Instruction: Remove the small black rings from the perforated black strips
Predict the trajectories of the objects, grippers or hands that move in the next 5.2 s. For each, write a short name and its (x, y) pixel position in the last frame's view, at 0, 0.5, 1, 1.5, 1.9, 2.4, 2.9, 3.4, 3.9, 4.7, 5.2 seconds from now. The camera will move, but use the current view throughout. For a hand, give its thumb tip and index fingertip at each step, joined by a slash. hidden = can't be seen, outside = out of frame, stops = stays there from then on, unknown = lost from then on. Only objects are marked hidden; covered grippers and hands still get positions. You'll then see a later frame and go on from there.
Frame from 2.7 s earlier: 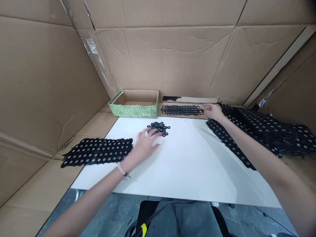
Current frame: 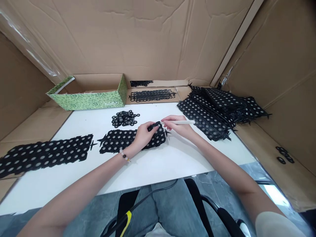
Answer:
perforated black strip with rings: (133, 139) (134, 139) (134, 139) (135, 140) (136, 140) (136, 140) (139, 140) (139, 140) (142, 139) (144, 138) (147, 137)
white pen-shaped tool: (180, 122) (181, 123) (176, 126) (180, 122) (178, 123) (173, 127) (176, 124) (174, 125) (176, 122) (174, 126) (177, 123)
right hand: (165, 120)/(162, 124) (166, 125)/(163, 125) (164, 124)/(161, 125) (165, 122)/(164, 122) (162, 125)/(160, 125) stops

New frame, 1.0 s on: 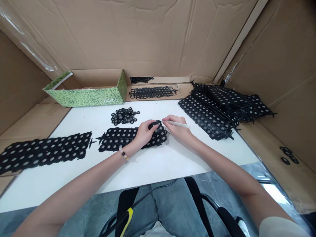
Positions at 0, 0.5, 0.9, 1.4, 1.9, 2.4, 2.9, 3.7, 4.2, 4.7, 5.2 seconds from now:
perforated black strip with rings: (133, 137) (135, 138) (135, 138) (135, 138) (139, 138) (139, 138) (142, 137) (144, 136) (148, 136) stops

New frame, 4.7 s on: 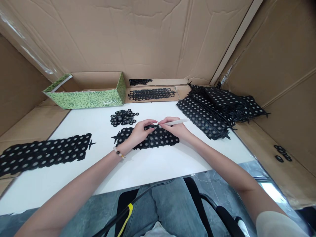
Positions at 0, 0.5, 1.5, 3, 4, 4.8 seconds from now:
perforated black strip with rings: (147, 137) (147, 137) (150, 137) (155, 137) stops
white pen-shaped tool: (174, 122) (172, 125) (172, 123) (171, 126) (170, 125) (166, 122)
left hand: (155, 129)/(157, 123) (155, 128)/(157, 121) (155, 128)/(156, 124) (155, 129)/(155, 121) (152, 129)/(154, 122) (147, 130)/(148, 129)
right hand: (161, 125)/(159, 126) (160, 125)/(159, 127) (160, 125)/(159, 127) (159, 126)/(158, 128) (157, 126)/(156, 127) (154, 126)/(154, 128)

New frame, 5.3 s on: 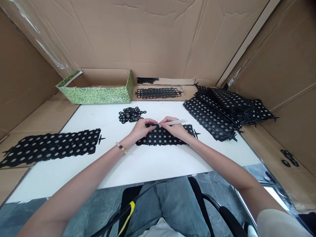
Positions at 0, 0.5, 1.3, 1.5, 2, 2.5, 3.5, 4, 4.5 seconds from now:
white pen-shaped tool: (172, 122) (172, 123) (169, 121) (168, 123) (172, 118) (166, 120) (164, 121) (161, 118) (157, 120)
left hand: (156, 128)/(157, 125) (156, 127)/(156, 121) (153, 126)/(153, 123) (153, 126)/(152, 122) (150, 125)/(149, 123) (151, 124)/(150, 122) (150, 124)/(148, 120) (146, 123)/(145, 120) (146, 124)/(144, 118)
right hand: (161, 124)/(162, 126) (161, 123)/(161, 126) (157, 122)/(157, 124) (156, 123)/(156, 126) (158, 120)/(158, 122) (154, 120)/(155, 123) (154, 121)/(154, 123) (148, 119)/(149, 121) (148, 120)/(149, 123)

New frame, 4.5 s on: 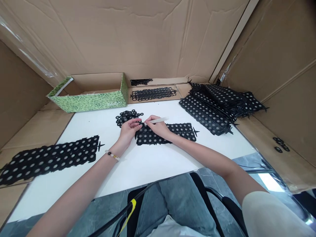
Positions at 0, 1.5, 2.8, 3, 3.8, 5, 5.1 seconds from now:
perforated black strip with rings: (165, 134) (165, 133) (159, 134) (159, 135) (156, 135) (151, 136) (151, 136)
left hand: (145, 126)/(142, 120) (145, 128)/(143, 122) (145, 131)/(142, 129) (145, 133)/(142, 129) (144, 132)/(142, 128) (145, 133)/(144, 132) (145, 133)/(144, 133)
right hand: (146, 122)/(147, 124) (146, 124)/(147, 126) (149, 126)/(150, 128) (147, 128)/(149, 130) (149, 127)/(151, 129) (147, 130)/(148, 132) (148, 129)/(149, 132)

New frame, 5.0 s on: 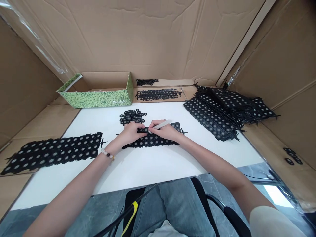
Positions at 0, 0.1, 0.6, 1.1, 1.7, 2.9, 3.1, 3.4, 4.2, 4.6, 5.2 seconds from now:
perforated black strip with rings: (153, 136) (153, 136) (152, 137) (151, 136) (147, 138) stops
white pen-shaped tool: (160, 125) (161, 125) (161, 125) (160, 130) (162, 126) (163, 126) (164, 126) (165, 126) (167, 124) (168, 122) (169, 123)
left hand: (147, 134)/(146, 132) (147, 133)/(146, 133) (148, 133)/(147, 130) (147, 133)/(147, 126) (148, 135)/(147, 130) (146, 134)/(146, 130) (149, 133)/(145, 128) (150, 133)/(148, 127) (151, 136)/(148, 131) (152, 134)/(150, 129) (152, 134)/(151, 127)
right hand: (149, 130)/(151, 132) (150, 130)/(151, 132) (150, 129)/(152, 131) (148, 130)/(149, 132) (150, 131)/(151, 133) (152, 128)/(153, 131) (153, 129)/(154, 131) (154, 128)/(155, 131) (155, 128)/(156, 130) stops

